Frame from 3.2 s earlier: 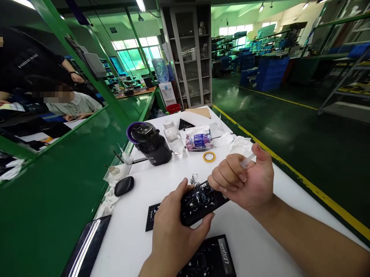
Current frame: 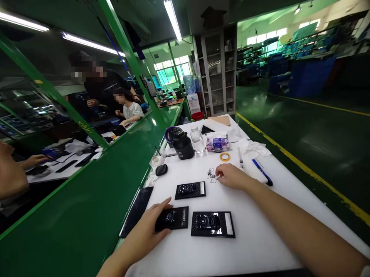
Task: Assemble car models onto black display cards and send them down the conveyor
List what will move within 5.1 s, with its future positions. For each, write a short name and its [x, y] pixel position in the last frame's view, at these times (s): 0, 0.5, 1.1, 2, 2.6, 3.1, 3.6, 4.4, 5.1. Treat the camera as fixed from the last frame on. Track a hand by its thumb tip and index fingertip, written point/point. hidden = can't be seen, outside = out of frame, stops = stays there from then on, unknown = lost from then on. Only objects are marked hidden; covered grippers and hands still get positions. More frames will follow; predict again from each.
car model on black display card: [172, 219] [165, 223] stops
tiny car model part: hidden hidden hidden hidden [202, 177] [203, 177] [203, 179] [206, 178] [171, 165]
left hand: [165, 228]/[171, 199] [182, 168]/[181, 158] [192, 183]/[195, 174] [198, 188]/[202, 179] [199, 179]/[202, 180] [200, 179]/[202, 181] [202, 180]/[202, 187] [202, 179]/[203, 181] [170, 167]/[168, 164]
right hand: [214, 177]/[218, 178] [218, 179]/[218, 182] [219, 177]/[222, 184] [215, 177]/[215, 182] [201, 178]/[204, 178] [203, 179]/[204, 181] [207, 184]/[207, 187] [209, 180]/[209, 181] [202, 190]/[201, 190]

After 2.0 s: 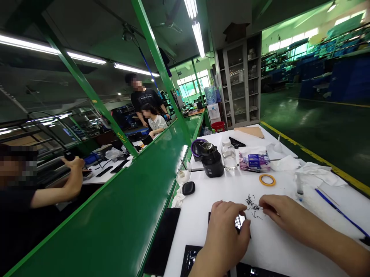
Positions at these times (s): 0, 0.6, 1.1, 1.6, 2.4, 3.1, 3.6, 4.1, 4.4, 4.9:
car model on black display card: [194, 262] [194, 262] [194, 262] [194, 262] [194, 262] [194, 262] [204, 262] [202, 268] stops
tiny car model part: hidden [252, 211] [253, 211] [254, 214] [259, 214] [210, 189] hidden hidden hidden hidden
left hand: [244, 224]/[249, 212] [248, 214]/[253, 217] [249, 213]/[253, 216] [254, 216]/[254, 227] [253, 214]/[255, 217] [210, 192]/[205, 187] outside/[200, 275] [197, 271]/[202, 268] [194, 271]/[198, 272] [195, 273]/[190, 249]
right hand: [263, 208]/[263, 215] [253, 213]/[254, 212] [255, 215]/[256, 218] [261, 224]/[264, 229] [266, 219]/[265, 220] [253, 231]/[251, 229] outside/[222, 275] outside/[210, 274] outside/[205, 270] outside/[204, 271]

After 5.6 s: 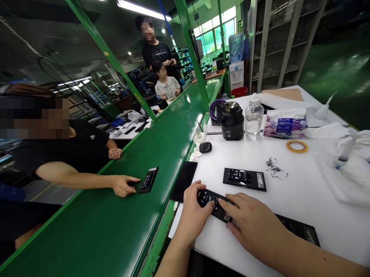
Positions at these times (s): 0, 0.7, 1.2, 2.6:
car model on black display card: [213, 204] [214, 201] [214, 201] [217, 215]
left hand: [209, 203]/[206, 189] [210, 201]/[207, 188] [210, 199]/[205, 185] [224, 212]/[210, 188]

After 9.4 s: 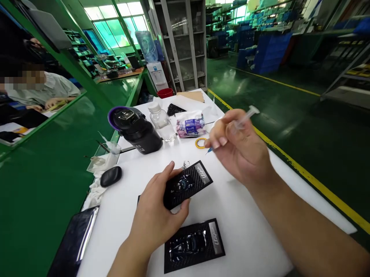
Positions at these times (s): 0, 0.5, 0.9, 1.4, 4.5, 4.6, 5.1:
car model on black display card: [187, 184] [191, 192] [192, 193] [191, 192] outside outside [134, 235]
clear glue syringe with blue tip: [239, 124] [229, 150] [226, 152] [227, 151] hidden [222, 148] [221, 146]
left hand: [183, 198]/[173, 164] [192, 204]/[177, 165] [193, 204]/[181, 166] [191, 204]/[183, 167] outside/[116, 273] outside/[112, 259] [125, 248]/[120, 212]
right hand: [226, 123]/[218, 124] [242, 120]/[231, 166] [232, 127]/[227, 169] [230, 131]/[228, 168] unknown

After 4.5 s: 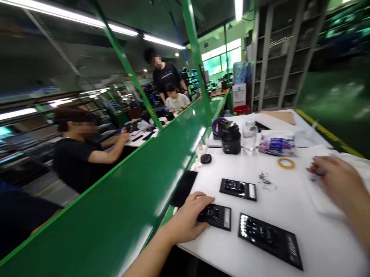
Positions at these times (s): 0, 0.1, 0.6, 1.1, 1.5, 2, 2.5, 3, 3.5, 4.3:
car model on black display card: [213, 215] [214, 210] [217, 193] [211, 190] stops
left hand: [204, 224]/[217, 200] [204, 217]/[213, 193] [211, 197]/[213, 175] [244, 169]/[245, 159] [259, 182]/[261, 179] [252, 178]/[255, 179] [253, 184]/[256, 183] [255, 185]/[255, 186] [255, 182]/[255, 187] [257, 181]/[258, 183]

